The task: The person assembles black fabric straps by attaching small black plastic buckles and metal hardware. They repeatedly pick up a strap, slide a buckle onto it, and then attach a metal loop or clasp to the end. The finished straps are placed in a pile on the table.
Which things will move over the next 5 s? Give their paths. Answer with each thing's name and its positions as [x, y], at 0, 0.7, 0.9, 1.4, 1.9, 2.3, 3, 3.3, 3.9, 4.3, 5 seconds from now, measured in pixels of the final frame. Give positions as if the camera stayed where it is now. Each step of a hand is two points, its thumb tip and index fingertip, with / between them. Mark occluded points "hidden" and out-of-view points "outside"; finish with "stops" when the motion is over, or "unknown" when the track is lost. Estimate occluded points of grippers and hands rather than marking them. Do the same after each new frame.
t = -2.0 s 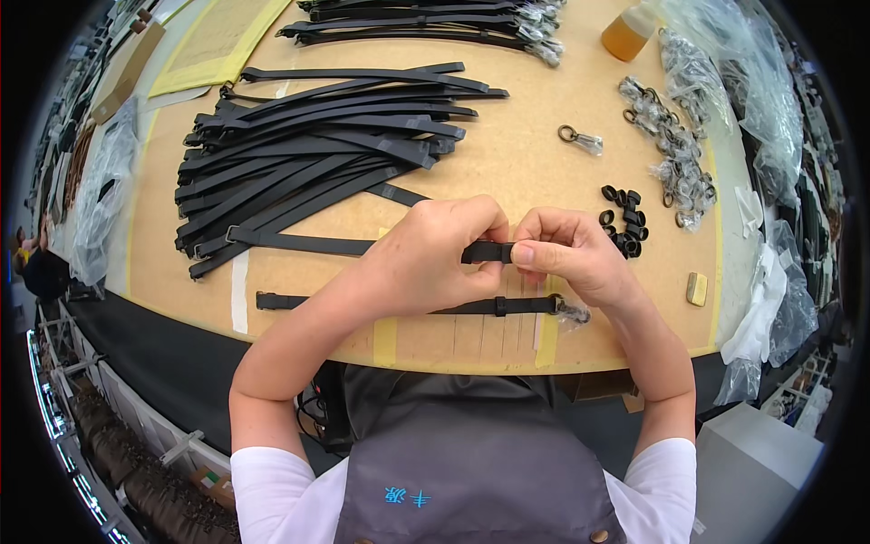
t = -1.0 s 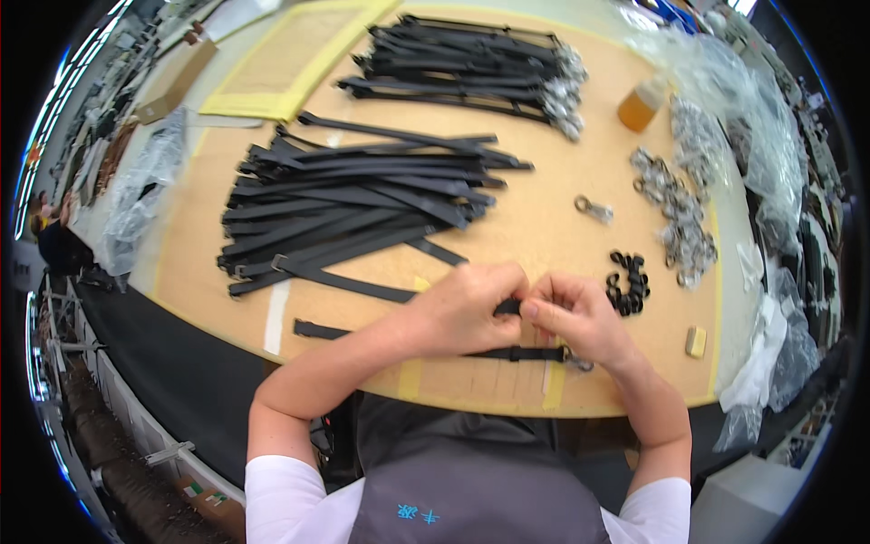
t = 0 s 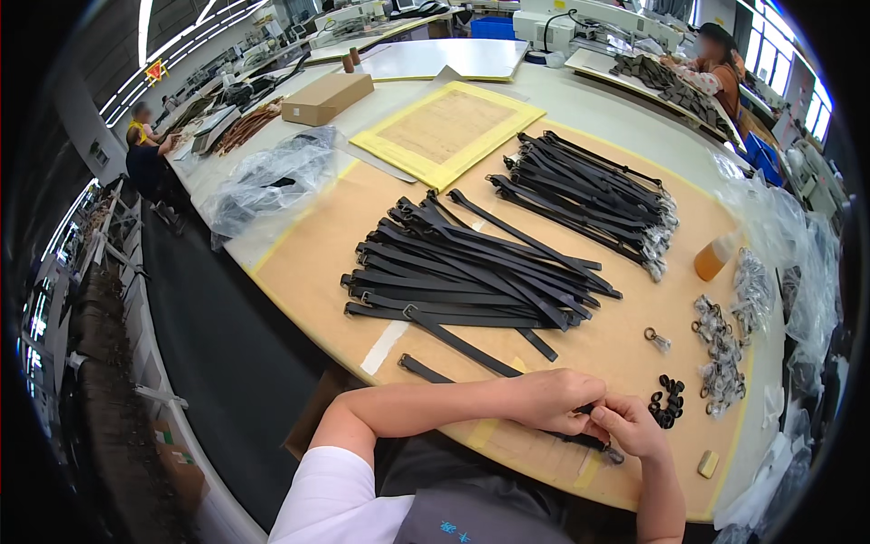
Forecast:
black strap with buckle and clasp: [506, 370] [505, 375] [523, 374] [550, 387] [552, 404] [544, 401] [571, 401] stops
black strap with buckle: [527, 238] [527, 238] [527, 238] [527, 238] [527, 238] [527, 238] [523, 240] [519, 202] [554, 312] [546, 305] [543, 187]
small black keeper loop: hidden hidden hidden hidden [664, 378] [641, 374] [647, 365] [645, 364] [634, 370] [628, 375] [643, 364]
left hand: [587, 416]/[595, 405] [589, 433]/[600, 415] [589, 425]/[598, 403] [568, 417]/[572, 401] [573, 420]/[573, 415] [569, 424]/[567, 419] [590, 279]/[588, 271] [586, 219]/[582, 213] [619, 384]/[628, 369] [621, 363]/[625, 354] [597, 214]/[610, 196]
right hand: [593, 412]/[587, 415] [591, 420]/[587, 428] [603, 408]/[582, 408] [607, 400]/[616, 394] [665, 382]/[671, 374] [645, 373]/[640, 364] [659, 365]/[644, 351] [656, 365]/[643, 350] [644, 368]/[631, 358] [639, 368]/[629, 360] [650, 367]/[646, 357]

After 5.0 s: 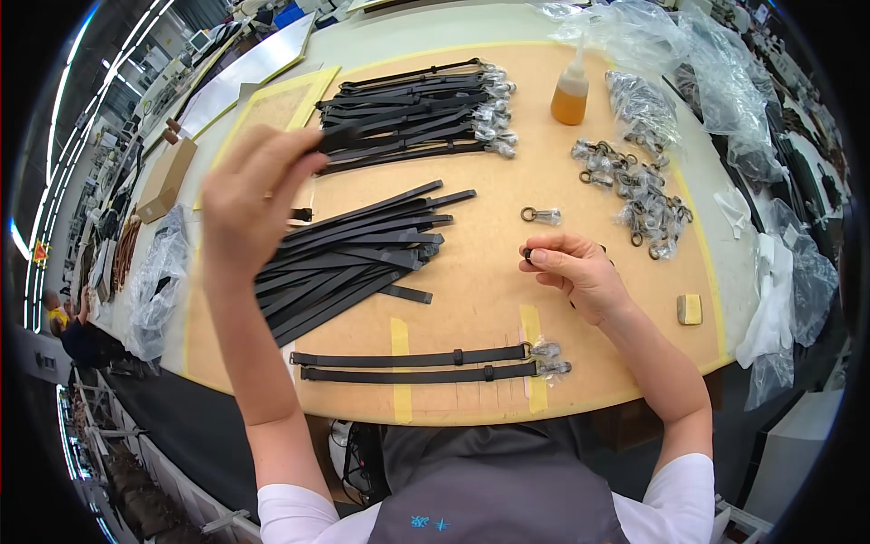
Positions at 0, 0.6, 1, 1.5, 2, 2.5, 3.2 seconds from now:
black strap with buckle: [315, 152] [397, 300] [392, 306] [390, 309] stops
small black keeper loop: [527, 254] [516, 269] [511, 273] [505, 277] [506, 298] [517, 261] hidden
left hand: [318, 159]/[311, 135] [487, 290]/[485, 267] [478, 292]/[477, 273] [477, 293]/[474, 274] [481, 309]/[485, 289] [487, 301]/[484, 282] [492, 309]/[491, 282]
right hand: [537, 254]/[529, 244] [528, 265]/[514, 258] [526, 271]/[514, 259] [521, 282]/[509, 258] [513, 298]/[501, 286] [529, 256]/[522, 250] [545, 209]/[552, 195]

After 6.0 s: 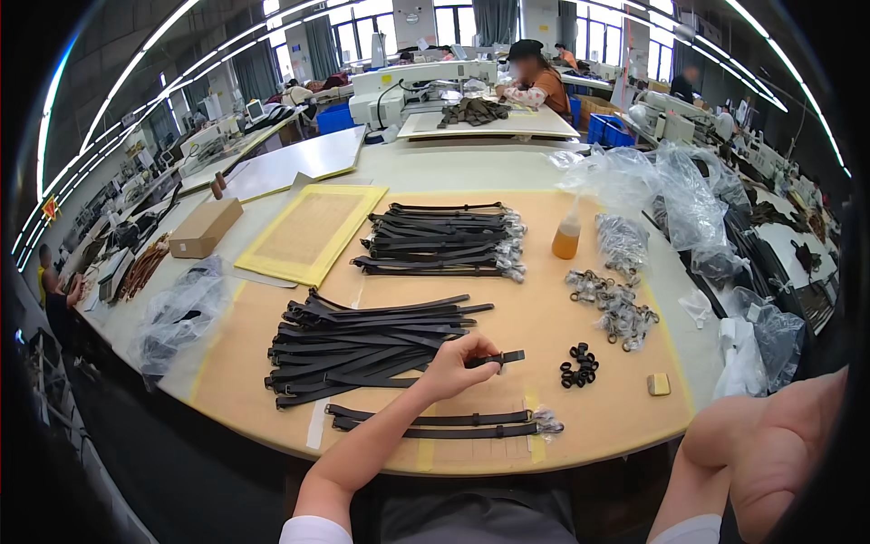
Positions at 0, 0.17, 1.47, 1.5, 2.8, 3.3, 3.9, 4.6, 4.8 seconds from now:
left hand: [496, 366]/[495, 355] [492, 366]/[492, 355] [497, 371]/[495, 360] [497, 372]/[495, 361] [496, 375]/[496, 363] [496, 388]/[505, 374] [496, 392]/[495, 375] stops

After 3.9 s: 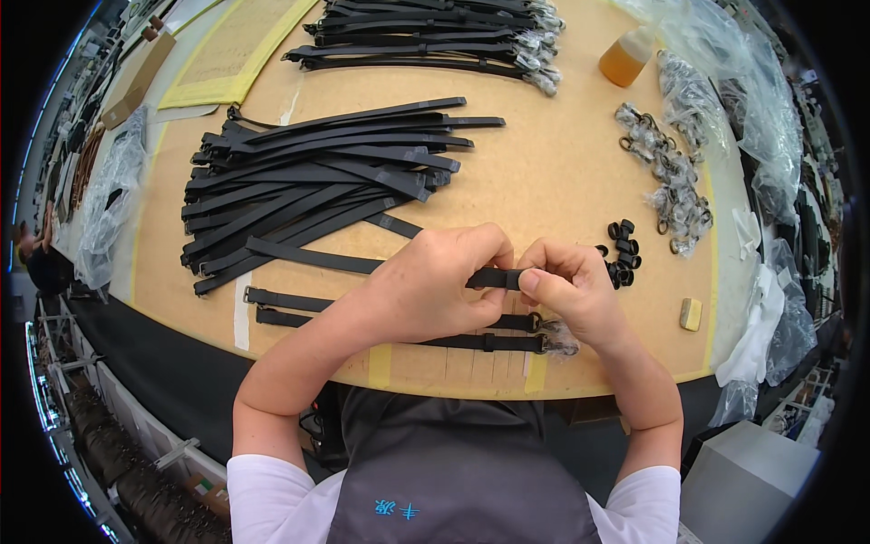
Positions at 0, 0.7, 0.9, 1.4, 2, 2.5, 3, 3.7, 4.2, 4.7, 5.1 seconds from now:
black strap with buckle: [379, 267] [381, 269] [381, 268] [381, 269] [379, 262] [383, 260] [379, 278] [371, 275] [377, 279] [378, 280] [384, 289]
left hand: [497, 291]/[500, 264] [496, 294]/[502, 267] [497, 293]/[502, 268] [497, 291]/[502, 268] [502, 291]/[506, 267] [503, 302]/[506, 280] [518, 332]/[518, 295] [507, 326]/[504, 295] [497, 324]/[489, 292] [507, 336]/[494, 303] [500, 337]/[498, 297]
right hand: [521, 279]/[522, 287] [522, 283]/[522, 292] [521, 284]/[522, 290] [517, 284]/[518, 290] [515, 274]/[510, 281] [512, 289]/[507, 299] [515, 298]/[513, 319] [526, 298]/[529, 317] [536, 300]/[523, 316] [511, 307]/[524, 321] [536, 305]/[528, 324]

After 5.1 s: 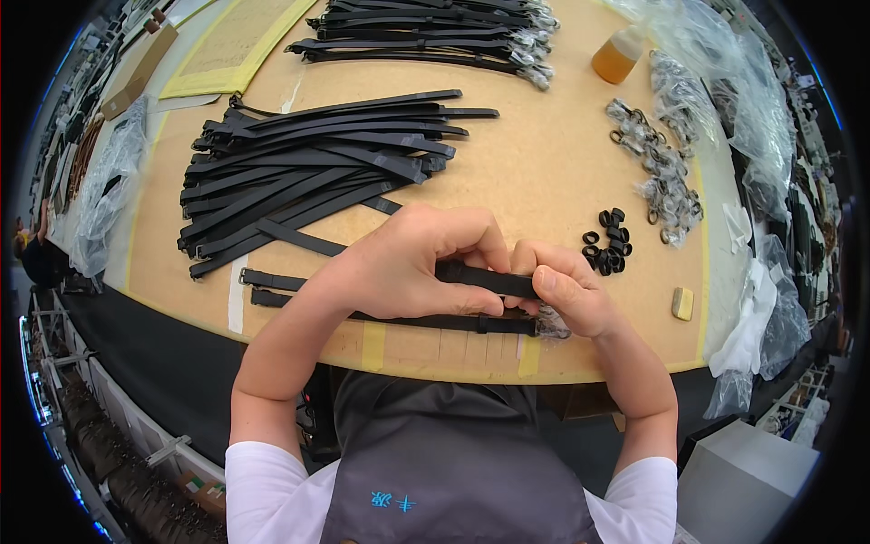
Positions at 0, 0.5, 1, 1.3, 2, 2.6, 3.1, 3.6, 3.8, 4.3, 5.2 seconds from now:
black strap with buckle: [381, 262] [377, 256] [374, 257] [374, 258] [374, 257] [373, 257] [370, 258] [390, 274] [383, 281] [392, 293] [415, 263]
plastic-wrapped metal clasp with ring: hidden [525, 275] [524, 266] [524, 263] [523, 264] hidden hidden [536, 308] [530, 310] [546, 301] hidden
left hand: [494, 311]/[492, 271] [478, 289]/[480, 282] [481, 281]/[479, 275] [483, 285]/[484, 278] [481, 263]/[481, 273] [478, 259]/[477, 277] [476, 287]/[480, 279] [374, 323]/[382, 264] [352, 322]/[345, 269] [353, 296]/[352, 274] [479, 316]/[485, 297]
right hand: [529, 278]/[522, 300] [512, 284]/[505, 289] [509, 272]/[503, 282] [517, 266]/[506, 284] [519, 263]/[503, 285] [514, 266]/[499, 290] [509, 270]/[502, 287] [515, 328]/[527, 287] [516, 331]/[524, 291] [517, 328]/[516, 298] [529, 300]/[525, 290]

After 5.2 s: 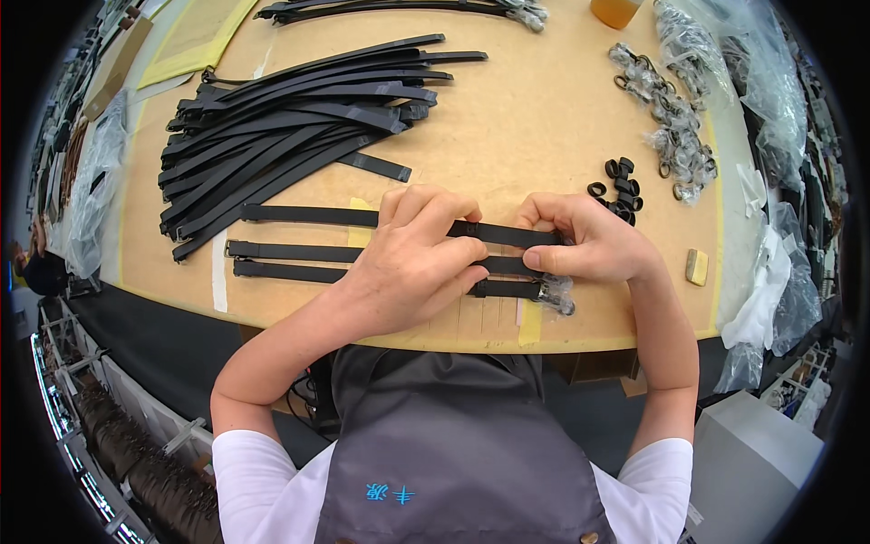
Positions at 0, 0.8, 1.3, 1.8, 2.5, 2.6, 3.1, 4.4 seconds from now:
black strap with buckle and clasp: [351, 254] [391, 249] [385, 251] [382, 249] [382, 251] [381, 255] [377, 256] [385, 260]
black strap with buckle: [397, 222] [400, 213] [399, 213] [397, 208] [397, 204] [395, 203] [394, 205] [390, 233]
left hand: [472, 278]/[476, 257] [475, 264]/[467, 248] [484, 254]/[481, 245] [484, 245]/[487, 241] [483, 243]/[488, 246] [480, 237]/[487, 243] [477, 251]/[485, 247] [433, 299]/[453, 228]
right hand: [528, 260]/[523, 248] [529, 248]/[519, 220] [532, 235]/[522, 211] [532, 231]/[531, 210] [531, 228]/[534, 211] [531, 227]/[533, 209] [530, 230]/[535, 210] [522, 298]/[521, 246]

